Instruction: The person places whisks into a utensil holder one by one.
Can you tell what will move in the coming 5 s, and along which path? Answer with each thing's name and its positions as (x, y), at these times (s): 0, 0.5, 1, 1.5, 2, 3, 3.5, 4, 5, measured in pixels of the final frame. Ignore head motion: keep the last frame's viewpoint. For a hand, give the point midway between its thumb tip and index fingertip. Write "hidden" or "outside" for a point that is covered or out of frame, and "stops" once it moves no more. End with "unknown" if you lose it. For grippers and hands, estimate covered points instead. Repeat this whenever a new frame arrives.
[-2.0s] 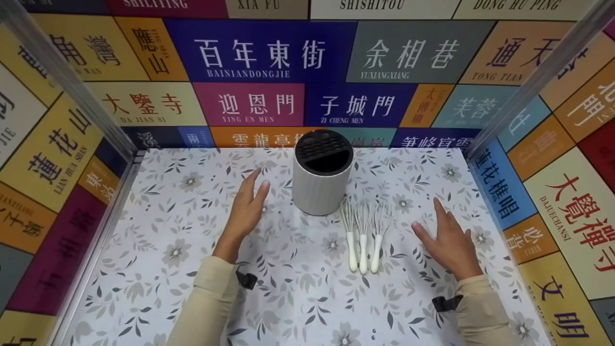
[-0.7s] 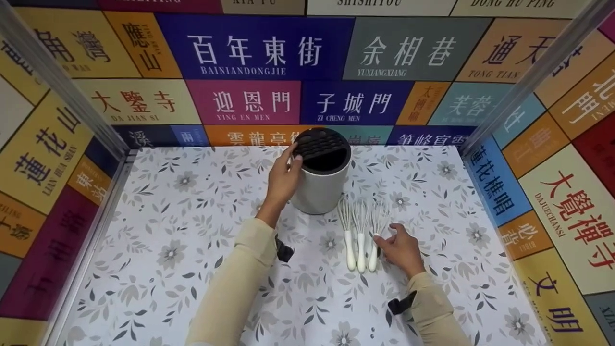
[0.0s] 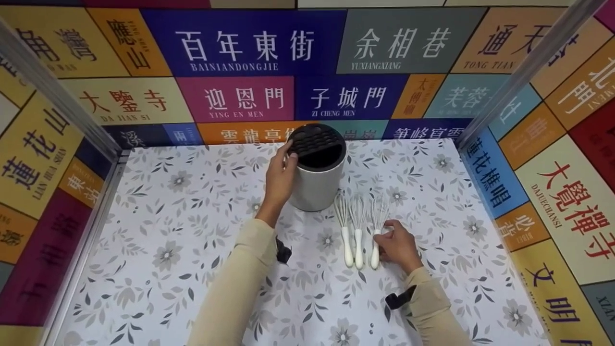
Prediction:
white-handled wire whisk: (378, 231) (374, 220) (368, 196) (355, 176) (349, 149) (328, 124) (318, 131) (310, 139) (308, 151)
right hand: (384, 225) (382, 212) (374, 190) (361, 171) (354, 147) (333, 125) (324, 132) (321, 131) (312, 138)

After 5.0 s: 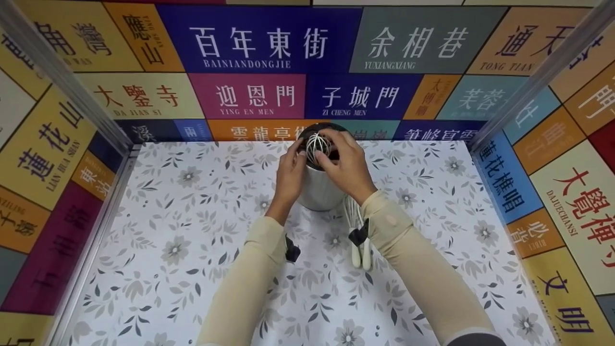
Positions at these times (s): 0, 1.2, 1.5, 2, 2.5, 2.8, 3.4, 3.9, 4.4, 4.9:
white-handled wire whisk: (366, 242) (366, 242) (366, 242) (366, 242) (366, 242) (366, 242) (366, 231) (370, 232) (372, 229) (372, 221)
right hand: (324, 137) (365, 143) (382, 153) (386, 174) (379, 201) (375, 213) (373, 224) (377, 223) (379, 219) (379, 211)

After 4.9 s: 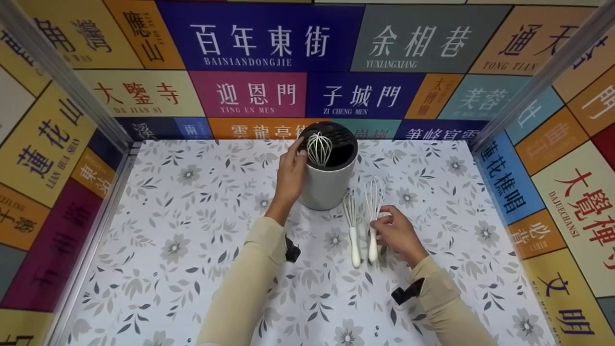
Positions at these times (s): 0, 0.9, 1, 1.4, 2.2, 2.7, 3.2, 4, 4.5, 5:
white-handled wire whisk: (373, 221) (368, 199) (366, 195) (359, 179) (355, 141) (354, 119) (344, 127) (336, 143) (335, 143) (332, 150)
right hand: (379, 211) (374, 189) (372, 187) (365, 173) (360, 138) (357, 118) (347, 127) (342, 141) (345, 124) (344, 132)

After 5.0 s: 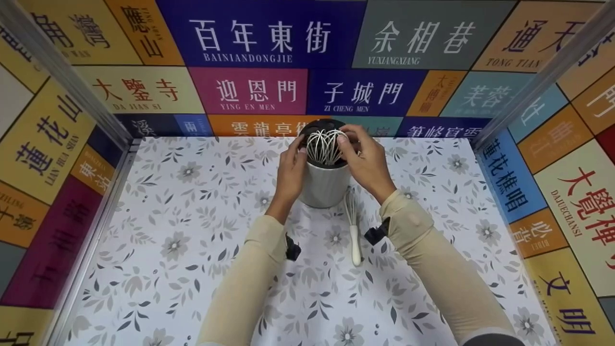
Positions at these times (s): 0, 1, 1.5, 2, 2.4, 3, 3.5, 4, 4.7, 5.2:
white-handled wire whisk: (354, 228) (354, 228) (354, 228) (354, 228) (352, 229) (353, 233) (355, 227) (357, 211) (370, 161) (380, 118)
right hand: (345, 130) (373, 150) (367, 189) (366, 210) (362, 214) (358, 220) (361, 216) (364, 199) (376, 153) (386, 115)

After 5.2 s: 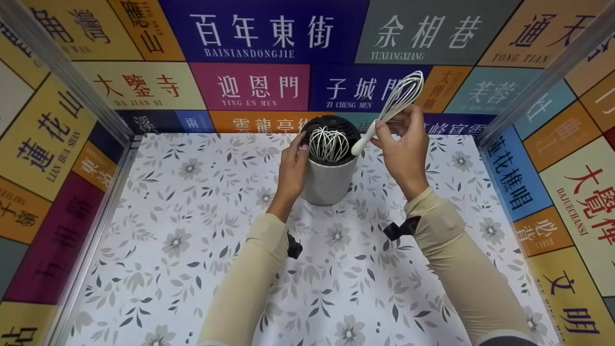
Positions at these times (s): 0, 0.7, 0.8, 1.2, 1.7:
white-handled wire whisk: (383, 115) (363, 127) (360, 131) (354, 138) (350, 141)
right hand: (389, 111) (369, 121) (366, 124) (362, 128) (360, 127)

